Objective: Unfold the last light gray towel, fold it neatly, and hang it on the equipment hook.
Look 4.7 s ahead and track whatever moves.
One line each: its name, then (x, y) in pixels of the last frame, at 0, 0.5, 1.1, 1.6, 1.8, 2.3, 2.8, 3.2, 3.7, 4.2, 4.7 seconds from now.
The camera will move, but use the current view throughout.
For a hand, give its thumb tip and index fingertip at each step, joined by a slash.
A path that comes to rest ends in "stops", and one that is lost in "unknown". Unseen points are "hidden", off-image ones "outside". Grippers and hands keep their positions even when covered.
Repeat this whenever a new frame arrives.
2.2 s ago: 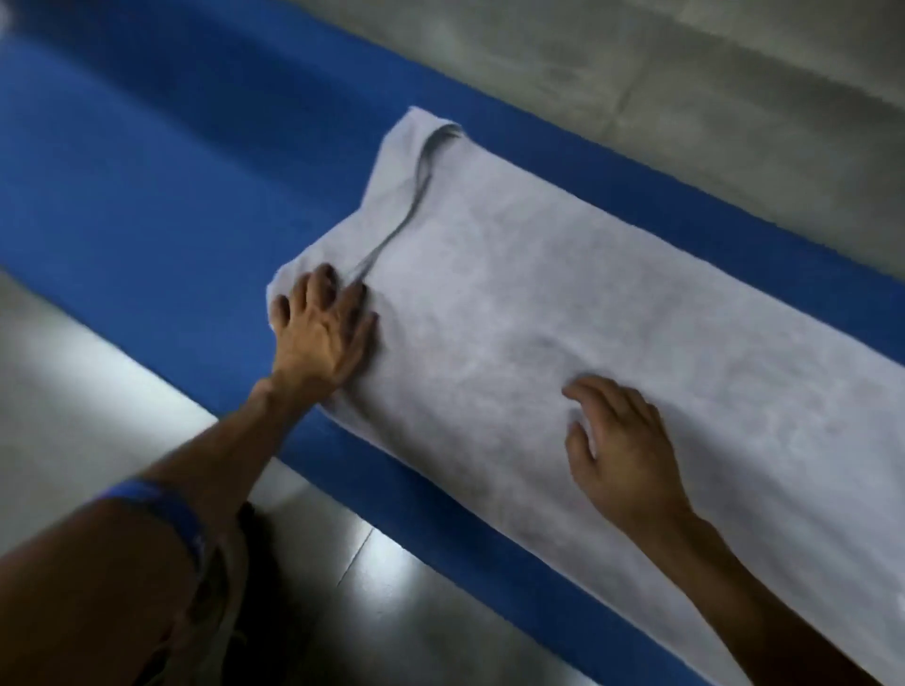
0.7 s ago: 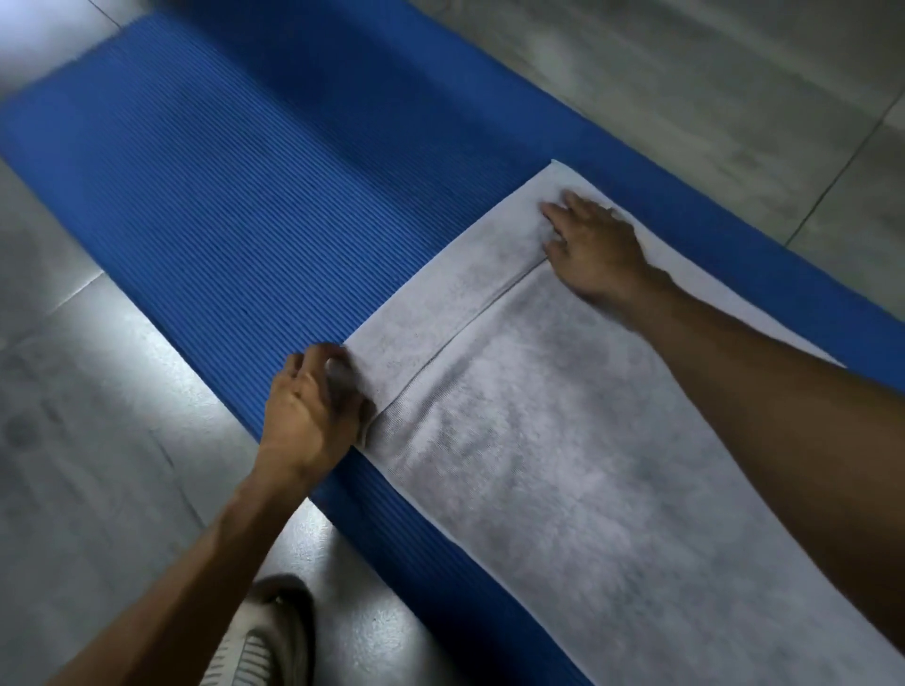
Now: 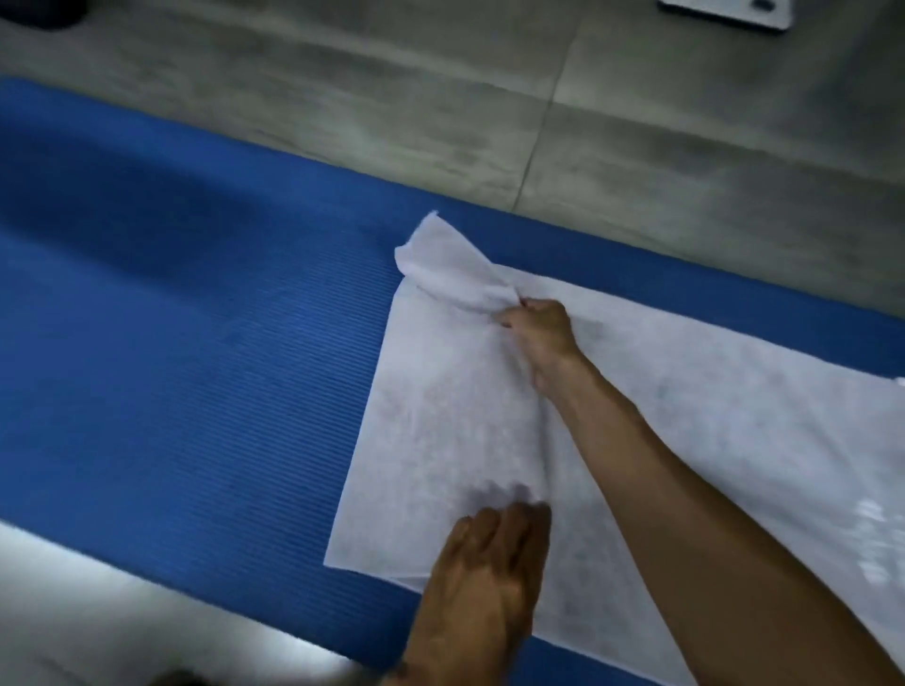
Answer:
light gray towel: (608, 453) (710, 513) (718, 509) (644, 481) (543, 445) (479, 429) (507, 439) (539, 447) (556, 451) (536, 446) (536, 446)
left hand: (520, 542)/(544, 509) outside/(762, 682) (451, 564)/(422, 530) (386, 576)/(381, 565) (253, 542)/(241, 519) (449, 561)/(441, 558) (527, 650)/(536, 620) outside/(739, 682) outside (667, 516)/(667, 507) (478, 285)/(461, 253)
right hand: (495, 316)/(490, 320) (713, 388)/(733, 340) (595, 353)/(595, 348) (444, 329)/(462, 345) (337, 310)/(354, 331) (499, 284)/(496, 277) (551, 267)/(545, 255) (712, 309)/(698, 309) (757, 326)/(748, 333) (676, 394)/(660, 363) (615, 395)/(637, 359)

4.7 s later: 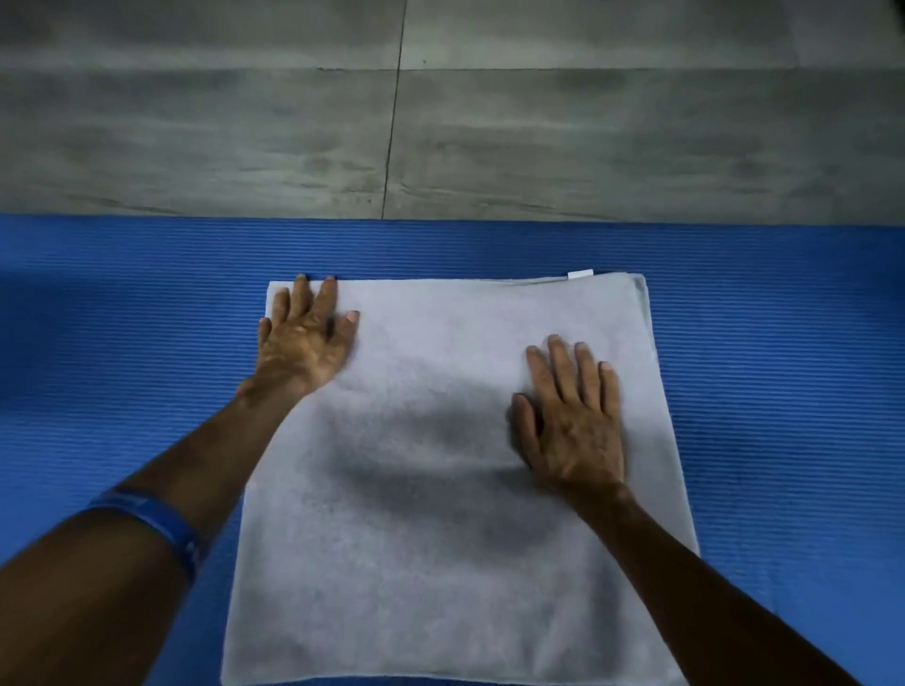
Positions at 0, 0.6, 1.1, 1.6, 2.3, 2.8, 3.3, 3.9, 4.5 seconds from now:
light gray towel: (455, 474) (455, 474) (450, 488) (458, 504) (459, 498) (457, 454) (470, 593) (477, 596) (525, 640)
left hand: (353, 317)/(329, 282) (291, 649)/(284, 586) (278, 642)/(243, 614) outside/(239, 683) (181, 500)/(200, 503) (302, 605)/(333, 523) outside/(332, 681) (310, 579)/(264, 504) (389, 680)/(370, 608)
right hand: (522, 400)/(539, 352) (538, 442)/(541, 398) (651, 628)/(673, 611) (687, 680)/(720, 663) (724, 476)/(720, 483) (632, 590)/(609, 531) outside (679, 523)/(674, 489) outside/(524, 614)

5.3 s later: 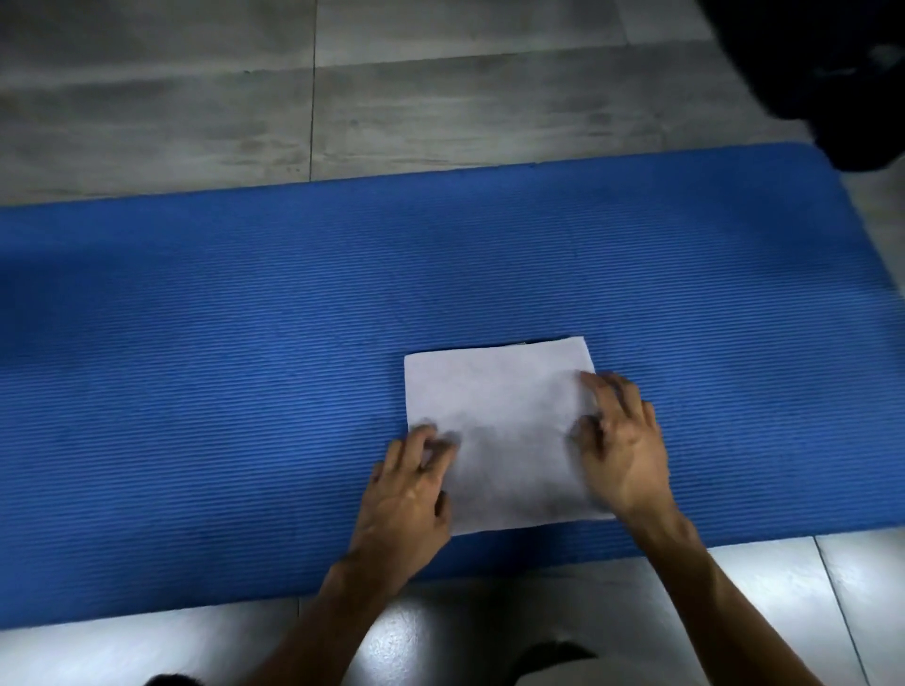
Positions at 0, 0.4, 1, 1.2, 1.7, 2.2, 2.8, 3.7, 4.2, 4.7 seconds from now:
left hand: (444, 496)/(456, 440) (447, 467)/(444, 475) outside unknown
right hand: (587, 418)/(581, 376) (461, 534)/(449, 456) unknown

